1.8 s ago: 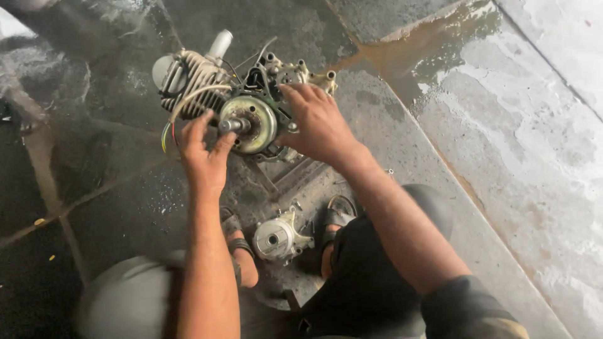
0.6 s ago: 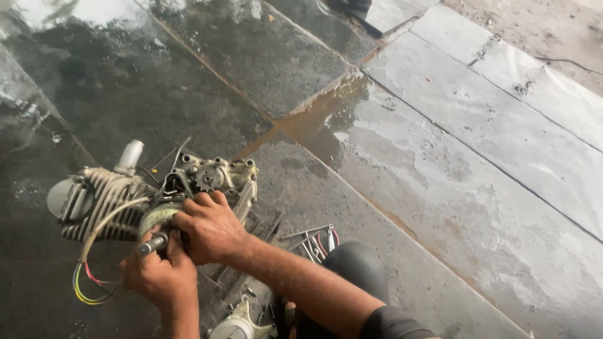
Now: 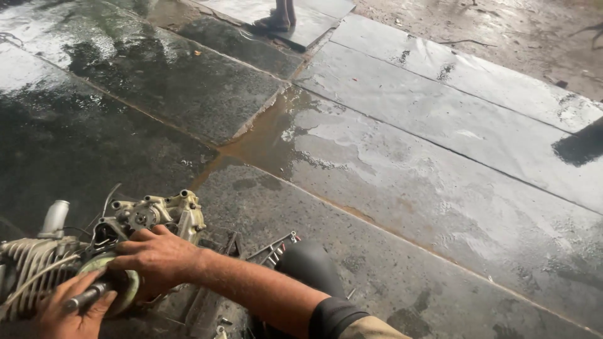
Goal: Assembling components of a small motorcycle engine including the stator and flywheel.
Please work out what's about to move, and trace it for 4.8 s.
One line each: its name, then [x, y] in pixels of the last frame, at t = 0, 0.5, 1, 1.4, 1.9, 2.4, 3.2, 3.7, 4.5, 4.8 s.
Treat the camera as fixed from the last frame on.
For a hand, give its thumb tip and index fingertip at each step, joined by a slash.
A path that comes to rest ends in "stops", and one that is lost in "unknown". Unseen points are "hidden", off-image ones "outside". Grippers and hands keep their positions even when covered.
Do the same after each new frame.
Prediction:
steel flywheel puller bolt: [84, 299] [81, 306] [82, 284] [94, 283] [92, 282] [92, 293] [95, 297] hidden hidden hidden
left hand: [113, 294]/[98, 280] [111, 285]/[100, 287] [105, 294]/[51, 271] [93, 283]/[64, 300] [96, 291]/[76, 279] [85, 304]/[81, 290] [124, 288]/[105, 287] [124, 296]/[113, 291] [120, 296]/[104, 297] [84, 287]/[60, 292]
right hand: [137, 311]/[108, 272] [131, 311]/[103, 277] [149, 251]/[119, 203] [155, 261]/[140, 223] [159, 265]/[141, 230] [203, 199]/[204, 171] [99, 296]/[52, 291] [99, 315]/[75, 310] [96, 304]/[94, 292] [101, 317]/[95, 308]

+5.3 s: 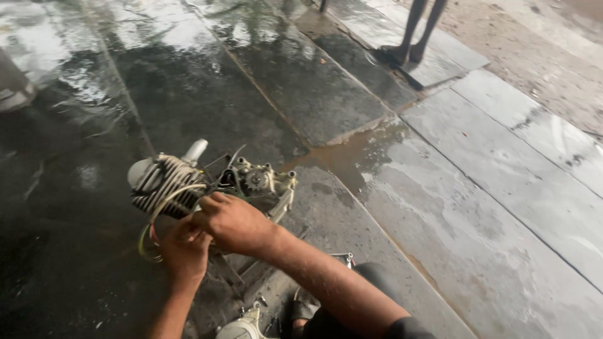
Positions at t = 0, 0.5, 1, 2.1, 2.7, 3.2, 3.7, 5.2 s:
left hand: [210, 229]/[206, 221] [217, 229]/[213, 218] [221, 229]/[217, 217] [221, 228]/[213, 213] [219, 228]/[207, 212] [217, 225]/[208, 209] [216, 229]/[208, 208] [210, 229]/[208, 215]
right hand: [210, 240]/[198, 223] [208, 238]/[195, 225] [210, 232]/[201, 223] [198, 228]/[212, 215] [213, 211]/[194, 195] [206, 230]/[202, 211] [200, 229]/[207, 212] [193, 233]/[212, 216]

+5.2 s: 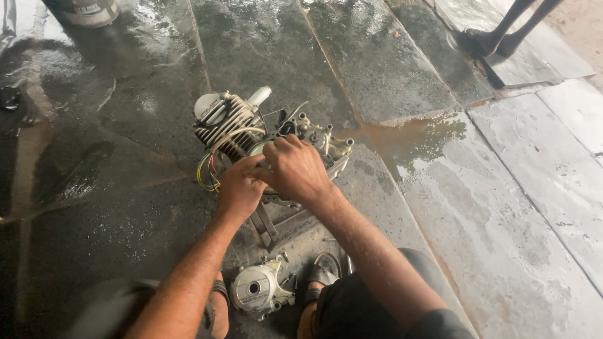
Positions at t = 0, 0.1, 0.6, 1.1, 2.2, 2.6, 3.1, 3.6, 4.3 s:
right hand: [253, 172]/[273, 161] [254, 177]/[263, 158] [264, 173]/[263, 159] [261, 166]/[269, 160] [262, 173]/[265, 160] [265, 170]/[266, 158] [256, 175]/[272, 158] [261, 174]/[265, 159] [257, 178]/[265, 158]

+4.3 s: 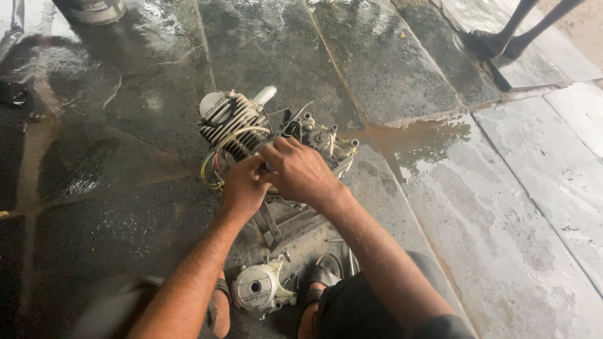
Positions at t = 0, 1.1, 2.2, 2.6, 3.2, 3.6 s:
right hand: [260, 178]/[268, 158] [262, 174]/[270, 155] [262, 176]/[276, 159] [258, 167]/[274, 159] [271, 171]/[263, 162] [268, 172]/[269, 162]

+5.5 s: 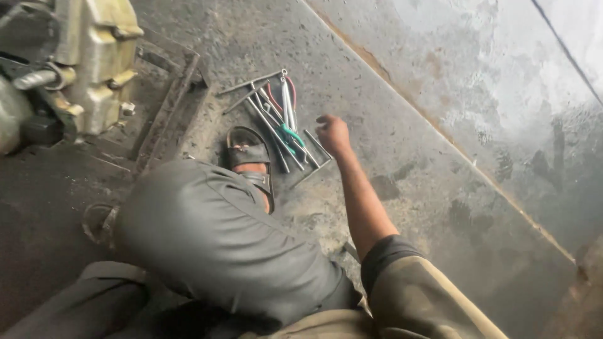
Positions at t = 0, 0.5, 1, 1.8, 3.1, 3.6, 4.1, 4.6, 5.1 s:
steel T-handle wrench: [318, 160] [320, 141] outside outside outside outside outside outside outside
right hand: [318, 130]/[319, 121] [323, 140]/[326, 139] outside outside outside outside outside/[4, 106] outside outside

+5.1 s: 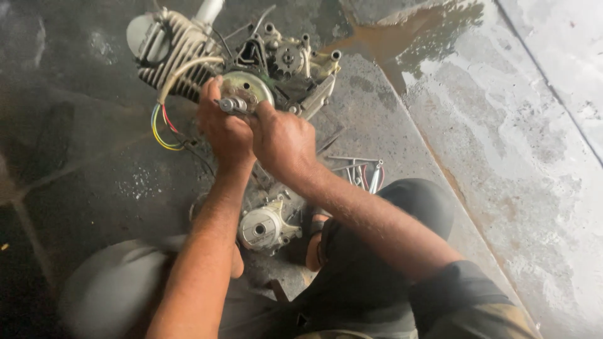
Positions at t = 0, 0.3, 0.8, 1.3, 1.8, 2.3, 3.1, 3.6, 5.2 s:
steel flywheel puller bolt: [233, 105] [229, 108] [227, 108] [228, 112] [231, 113] [229, 115] [224, 111] [224, 117] hidden
steel T-handle wrench: [253, 114] [248, 115] [247, 117] [250, 125] [248, 134] [243, 137] [234, 135] hidden hidden
left hand: [251, 97]/[218, 77] [259, 104]/[220, 82] [269, 128]/[229, 84] [264, 122]/[218, 74] [275, 124]/[217, 80] [275, 123]/[223, 87] [259, 116]/[224, 92] [251, 108]/[228, 94] unknown
right hand: [251, 119]/[264, 120] [251, 122]/[260, 121] [259, 130]/[254, 117] [250, 136]/[246, 126] [251, 149]/[244, 144] [240, 146]/[238, 143] [229, 145]/[231, 140] [253, 149]/[253, 110] [232, 139]/[220, 119]

